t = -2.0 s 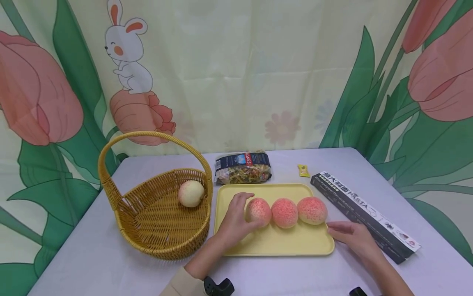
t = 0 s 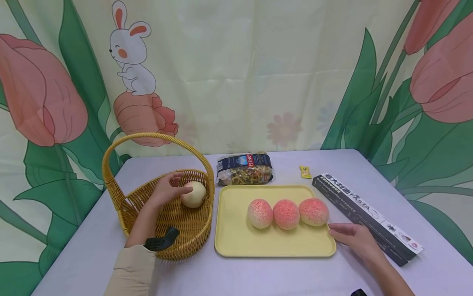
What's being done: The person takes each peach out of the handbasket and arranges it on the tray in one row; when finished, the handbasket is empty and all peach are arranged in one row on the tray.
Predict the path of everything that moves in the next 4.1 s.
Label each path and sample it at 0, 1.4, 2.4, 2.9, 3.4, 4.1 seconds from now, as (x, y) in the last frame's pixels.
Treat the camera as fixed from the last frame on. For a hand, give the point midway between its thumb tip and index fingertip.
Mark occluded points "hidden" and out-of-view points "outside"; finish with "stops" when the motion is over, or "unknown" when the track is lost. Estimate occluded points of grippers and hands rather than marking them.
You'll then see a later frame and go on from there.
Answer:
pale peach with pink blush: (193, 194) (194, 194) (193, 188) (201, 200) (227, 215) (242, 233)
left hand: (189, 181) (198, 192) (198, 188) (208, 201) (233, 215) (248, 236)

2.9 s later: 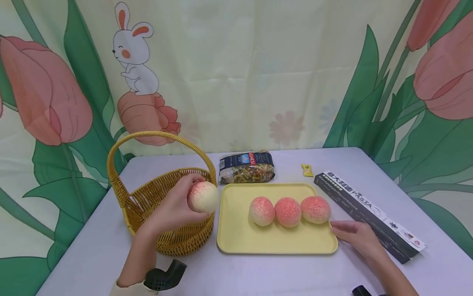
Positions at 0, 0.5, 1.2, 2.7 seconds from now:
pale peach with pink blush: (202, 198) (229, 213) (244, 231) (239, 222)
left hand: (210, 199) (235, 213) (250, 233) (243, 222)

